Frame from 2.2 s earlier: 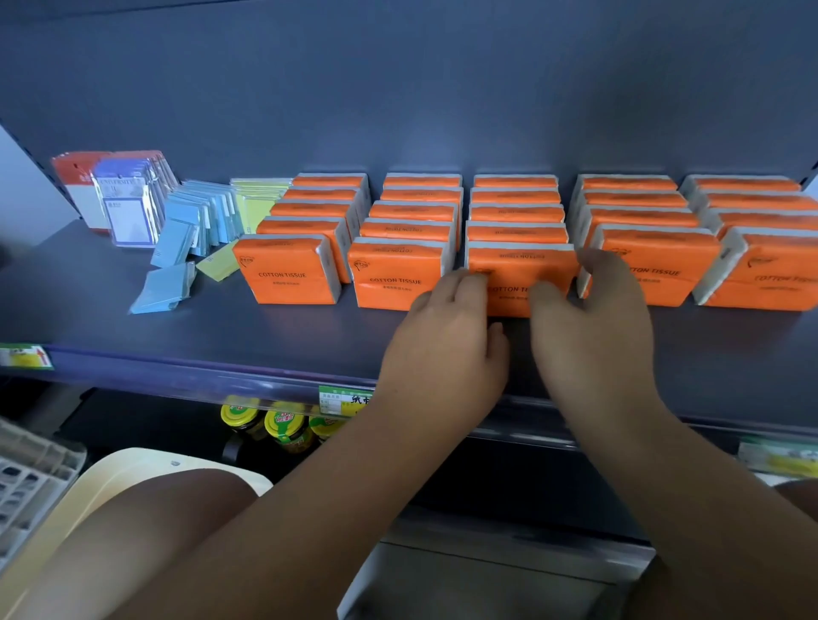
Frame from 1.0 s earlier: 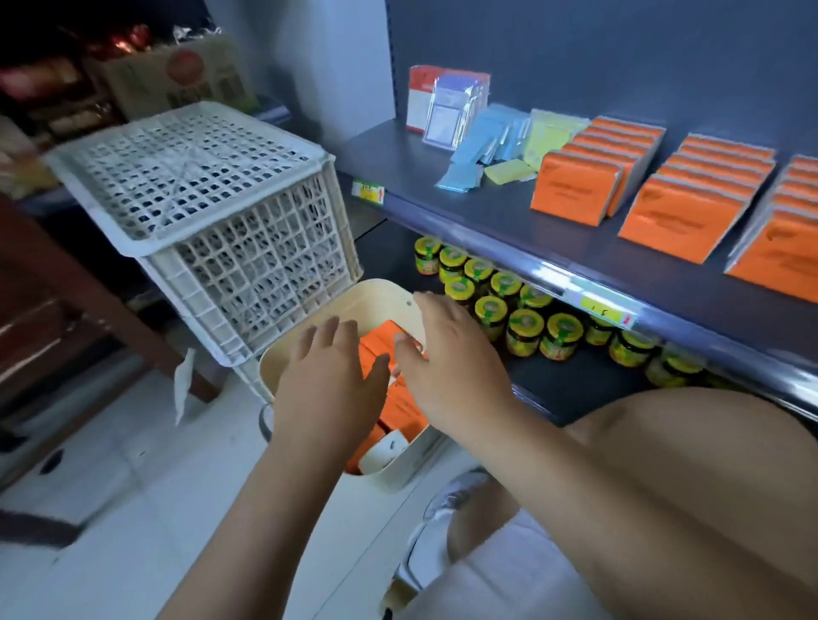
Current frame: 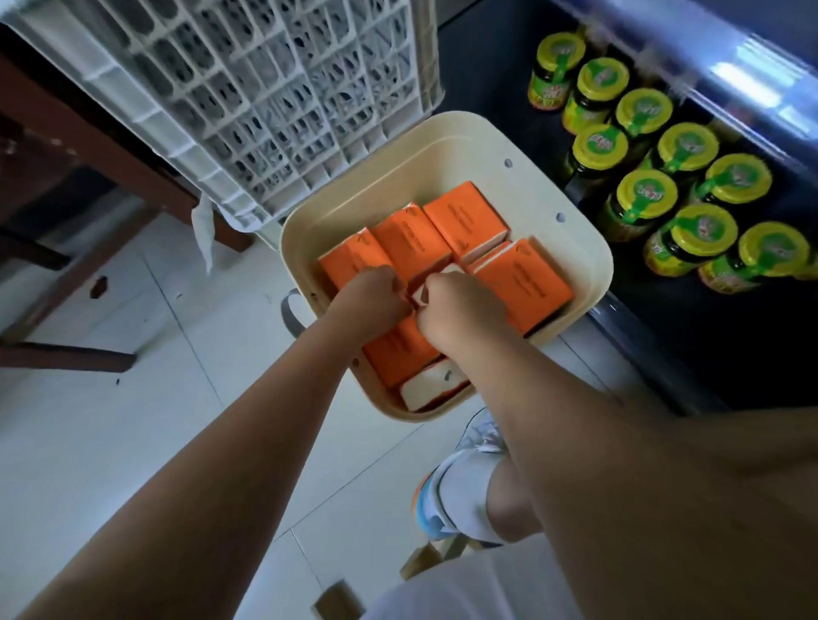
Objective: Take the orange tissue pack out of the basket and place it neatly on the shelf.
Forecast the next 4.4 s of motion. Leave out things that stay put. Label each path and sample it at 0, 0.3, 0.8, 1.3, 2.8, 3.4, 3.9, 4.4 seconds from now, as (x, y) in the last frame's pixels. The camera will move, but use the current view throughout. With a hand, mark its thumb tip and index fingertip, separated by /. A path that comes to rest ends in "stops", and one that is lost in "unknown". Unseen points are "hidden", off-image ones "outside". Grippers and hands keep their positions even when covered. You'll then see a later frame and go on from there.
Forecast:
orange tissue pack: (399, 350) (402, 350) (391, 297) (475, 207) hidden hidden hidden hidden
orange tissue pack: (457, 325) (451, 321) (493, 252) (704, 124) hidden hidden hidden hidden
left hand: (407, 304)/(400, 293) (407, 323)/(408, 295) (372, 285)/(367, 252) (406, 176)/(408, 141) unknown
right hand: (426, 301)/(426, 299) (448, 311)/(441, 306) (481, 235)/(508, 225) (749, 100)/(778, 84) unknown

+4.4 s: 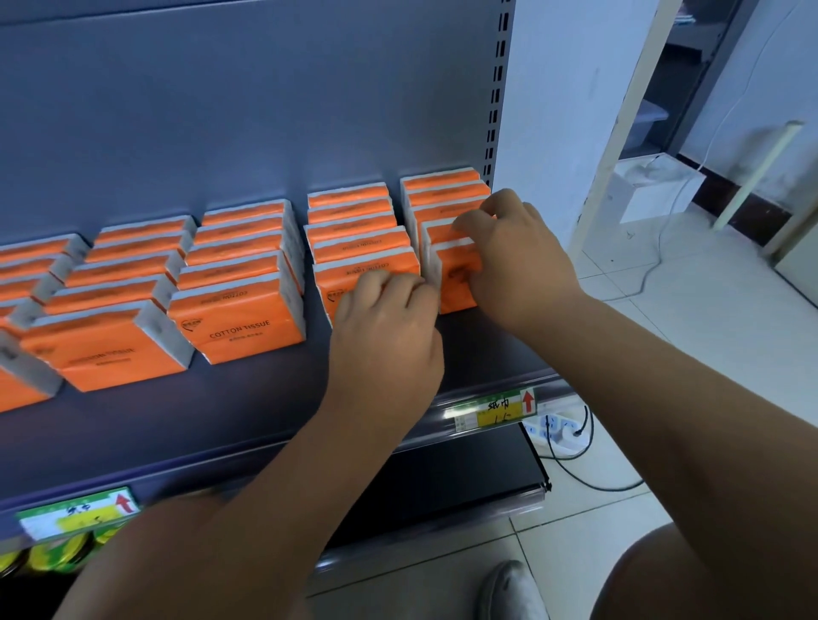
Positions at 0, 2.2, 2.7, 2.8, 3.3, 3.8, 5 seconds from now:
orange tissue pack: (459, 275) hidden hidden hidden hidden hidden (473, 254)
orange tissue pack: hidden hidden outside outside outside outside (321, 384)
orange tissue pack: hidden outside outside outside outside outside (436, 315)
left hand: (414, 319)/(425, 304) outside outside outside outside outside (328, 358)/(302, 313)
right hand: (487, 264)/(466, 226) outside unknown

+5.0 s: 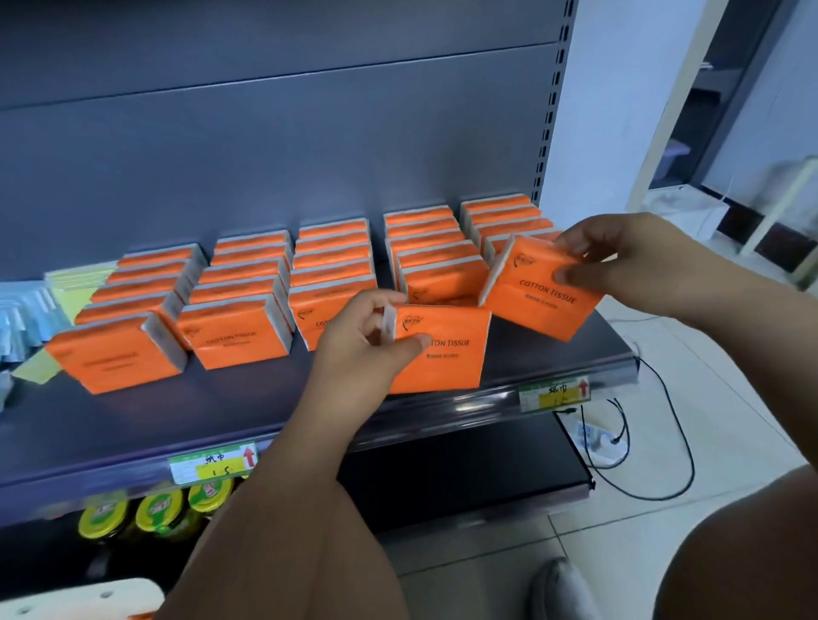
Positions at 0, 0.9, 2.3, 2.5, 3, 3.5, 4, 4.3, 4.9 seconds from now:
orange tissue pack: (437, 348) (455, 331) (466, 321) (460, 319) (454, 310) (441, 307) (445, 312) (430, 317) (418, 314)
orange tissue pack: (542, 288) (547, 294) (579, 288) stops
left hand: (432, 334)/(415, 297) (435, 332)/(414, 297) (435, 333)/(423, 300) (427, 331)/(415, 294) (425, 324)/(424, 299) (419, 321)/(416, 292) (411, 328)/(396, 287) (393, 336)/(392, 306) (407, 339)/(412, 319)
right hand: (560, 277)/(554, 258) (557, 287)/(530, 263) (512, 302)/(495, 301) (504, 300)/(492, 305) (467, 319)/(467, 316) (443, 327)/(448, 299) (461, 322)/(469, 311) (432, 323)/(444, 310) (407, 322)/(432, 280)

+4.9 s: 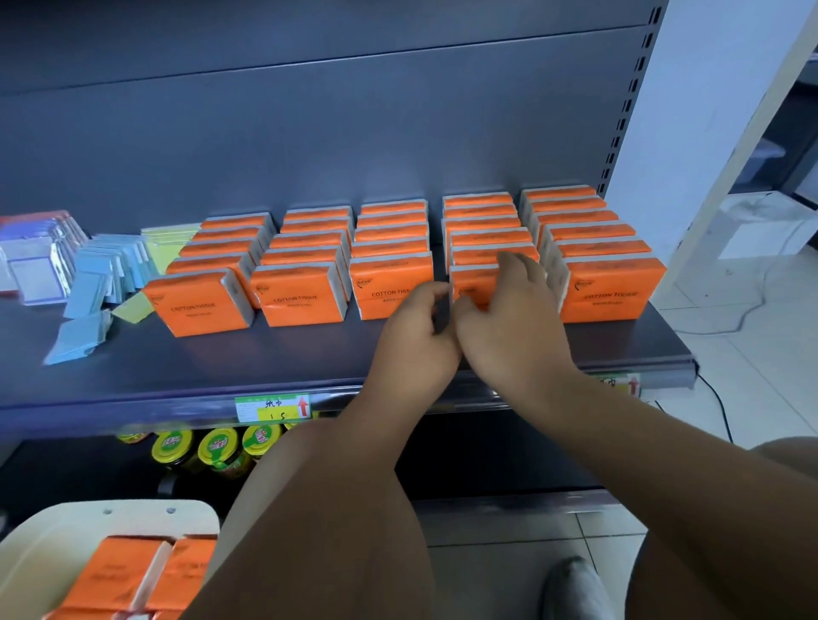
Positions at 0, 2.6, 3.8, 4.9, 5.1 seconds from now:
orange tissue pack: (479, 285) hidden (507, 293) stops
orange tissue pack: hidden outside (206, 315) (232, 258) (234, 270)
orange tissue pack: hidden (123, 604) (303, 287) (383, 307) (379, 308)
left hand: (462, 312)/(469, 294) outside (194, 304)/(184, 288) (213, 258)/(187, 252) (216, 264)/(196, 250)
right hand: (464, 295)/(491, 259) (141, 584)/(161, 546) (332, 301)/(331, 265) (420, 306)/(414, 275) (424, 306)/(417, 271)

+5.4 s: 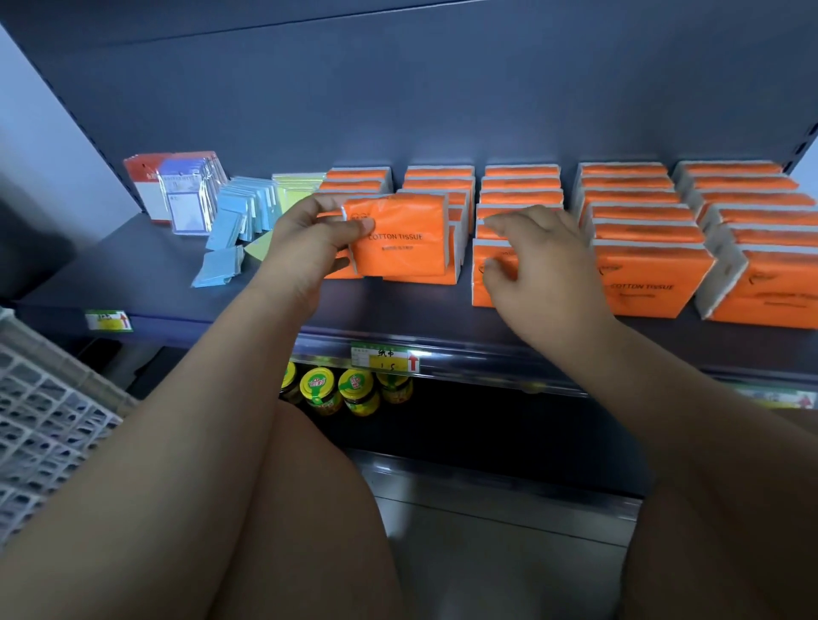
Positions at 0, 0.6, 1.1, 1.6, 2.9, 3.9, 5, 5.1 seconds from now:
orange tissue pack: (397, 235) (393, 275) (403, 267) (408, 269) (384, 258) stops
orange tissue pack: hidden hidden hidden hidden hidden outside (212, 618) (197, 603)
orange tissue pack: (254, 565) (254, 565) (254, 565) (254, 565) (254, 565) (254, 565) (235, 556) (221, 539)
left hand: (370, 225)/(355, 207) (362, 243)/(368, 242) (378, 254)/(378, 247) (389, 258)/(385, 245) (214, 354)/(183, 346) (173, 598)/(173, 600) (176, 592)/(171, 609) (164, 585)/(159, 599)
right hand: (495, 260)/(491, 222) (412, 297)/(423, 295) (405, 292)/(439, 258) (418, 297)/(447, 290) (217, 346)/(234, 280) (221, 528)/(229, 531) (238, 541)/(241, 534) (227, 537)/(230, 518)

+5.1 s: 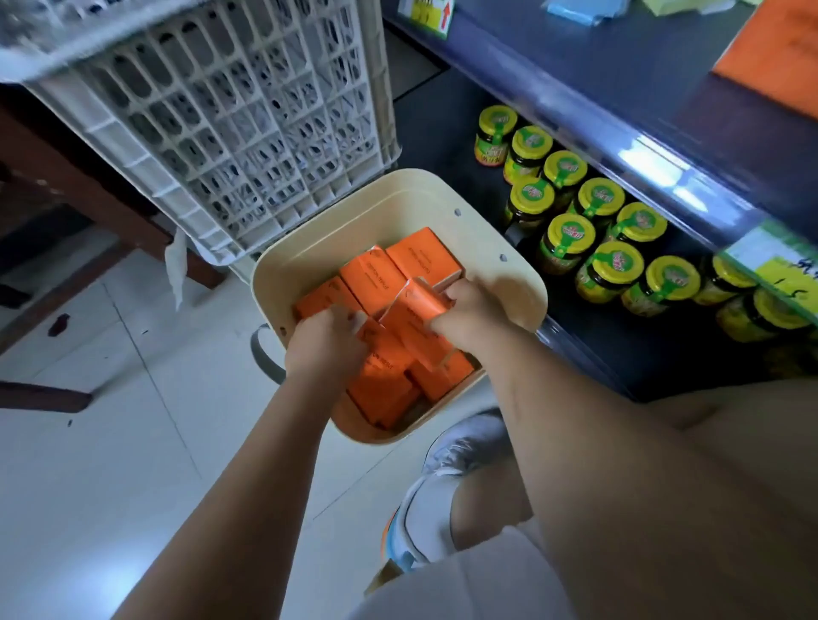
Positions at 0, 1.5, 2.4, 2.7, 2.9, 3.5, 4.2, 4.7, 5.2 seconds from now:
orange tissue pack: (378, 354) (699, 15) (679, 112) (726, 93) (817, 64) outside outside outside outside
orange tissue pack: (421, 321) outside (799, 53) outside outside stops
left hand: (364, 323)/(354, 329) outside (655, 91)/(643, 50) (696, 75)/(685, 26) (774, 38)/outside outside outside outside/(801, 3) outside
right hand: (426, 323)/(433, 309) outside outside outside outside outside outside outside outside

